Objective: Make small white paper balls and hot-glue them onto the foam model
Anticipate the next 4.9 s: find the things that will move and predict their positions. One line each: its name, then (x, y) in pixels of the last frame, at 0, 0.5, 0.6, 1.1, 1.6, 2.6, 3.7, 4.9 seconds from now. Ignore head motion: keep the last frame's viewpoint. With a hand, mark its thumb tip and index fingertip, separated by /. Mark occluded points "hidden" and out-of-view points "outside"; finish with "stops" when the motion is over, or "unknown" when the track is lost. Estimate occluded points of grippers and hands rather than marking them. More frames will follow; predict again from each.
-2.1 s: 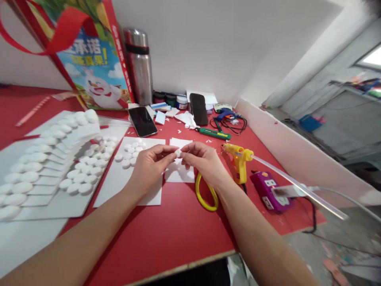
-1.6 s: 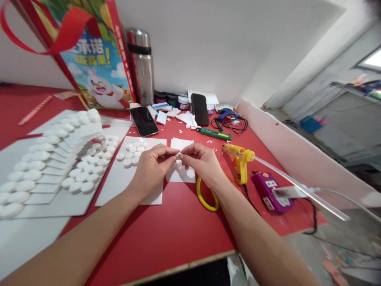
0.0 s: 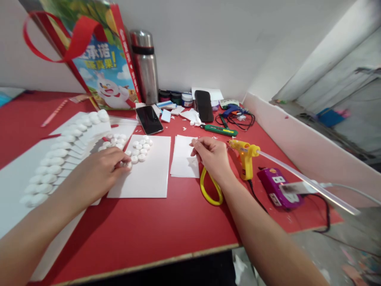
white tissue paper sheet: (185, 157) (185, 157) (185, 157) (185, 157) (185, 152) (185, 139) (187, 152) (184, 169)
left hand: (129, 165)/(130, 164) (148, 154)/(142, 158) (163, 149)/(161, 155) (180, 150)/(179, 159) (177, 149)/(169, 155) (171, 137)/(172, 134) (171, 144)/(171, 142) (184, 155)/(182, 164)
right hand: (193, 139)/(191, 148) (186, 143)/(191, 154) (183, 146)/(191, 157) (176, 154)/(189, 167) (181, 171)/(180, 170) (210, 134)/(208, 133) (197, 149)/(190, 138) (174, 159)/(185, 161)

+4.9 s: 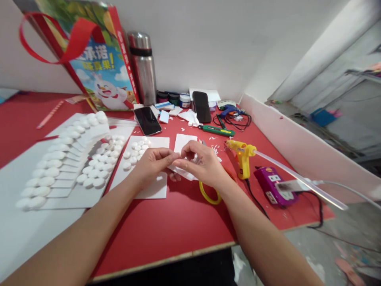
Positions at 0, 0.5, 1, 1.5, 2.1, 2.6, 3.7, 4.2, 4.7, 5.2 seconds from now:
white tissue paper sheet: (183, 169) (190, 168) (192, 178) (190, 178) (185, 162) (188, 164) (187, 166) (186, 165) (189, 167) (192, 159)
left hand: (182, 155)/(181, 164) (183, 159)/(181, 163) (180, 164)/(180, 169) (181, 155)/(177, 160) (173, 146)/(170, 149) (169, 147)/(171, 143) (172, 145)/(171, 144) (171, 145)/(174, 140) (178, 154)/(177, 154) (162, 151)/(168, 151)
right hand: (173, 160)/(183, 162) (184, 152)/(186, 156) (178, 168)/(187, 167) (183, 152)/(188, 157) (183, 152)/(178, 148) (190, 151)/(185, 140) (192, 154)/(181, 153) (182, 157)/(189, 157) (183, 160)/(187, 154) (204, 144)/(200, 142)

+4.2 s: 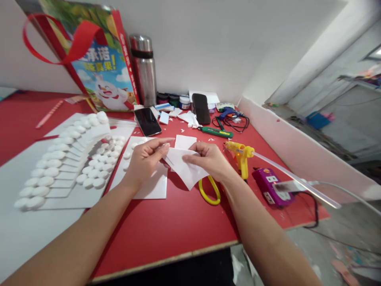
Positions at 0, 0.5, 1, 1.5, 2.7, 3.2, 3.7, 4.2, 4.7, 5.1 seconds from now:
white tissue paper sheet: (186, 165) (189, 167) (192, 159) (193, 178) (203, 175) (185, 159) (187, 163) (188, 164) (184, 163) (188, 163)
left hand: (172, 145)/(174, 140) (179, 154)/(177, 154) (162, 152)/(168, 151) (173, 162)/(177, 164) (179, 161)/(182, 163) (179, 156)/(178, 159) (180, 163)/(174, 176) (178, 168)/(172, 175) (175, 159)/(174, 170) (178, 163)/(174, 172)
right hand: (182, 157)/(188, 158) (183, 160)/(187, 155) (204, 145)/(199, 142) (176, 163)/(172, 170) (181, 160)/(184, 168) (182, 159)/(184, 165) (182, 164)/(182, 169) (183, 164)/(183, 169) (180, 162)/(179, 166) (182, 163)/(183, 168)

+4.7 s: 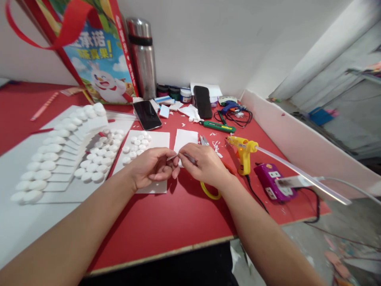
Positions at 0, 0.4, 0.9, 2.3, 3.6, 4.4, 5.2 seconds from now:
white tissue paper sheet: (186, 157) (189, 158) (190, 157) (196, 174) (186, 168) (198, 166) (192, 167)
left hand: (176, 154)/(175, 164) (179, 158)/(175, 167) (177, 155)/(174, 165) (174, 155)/(174, 158) (178, 146)/(185, 146) (180, 147)/(185, 151) (178, 149)/(183, 147)
right hand: (181, 156)/(180, 161) (183, 157)/(184, 163) (184, 156)/(184, 162) (179, 148)/(185, 153) (185, 139)/(186, 149) (183, 143)/(187, 150) (178, 148)/(183, 152)

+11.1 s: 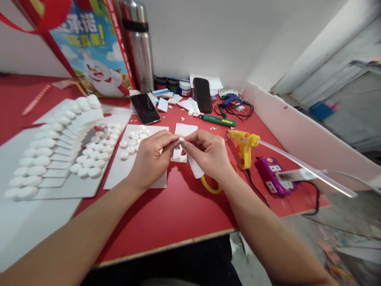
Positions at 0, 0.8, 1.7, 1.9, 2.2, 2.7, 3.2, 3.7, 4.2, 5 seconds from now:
white tissue paper sheet: (194, 164) (198, 158) (192, 154) (195, 158) (195, 158) (196, 152) (191, 142) (192, 144) (194, 151) (192, 150)
right hand: (178, 140)/(184, 145) (185, 136)/(189, 140) (182, 135)/(188, 141) (181, 138)/(188, 143) (180, 138)/(186, 143) (186, 128)/(182, 141) (179, 137)/(185, 145) (182, 139)/(186, 145) (193, 124)/(184, 142) (183, 138)/(187, 142)

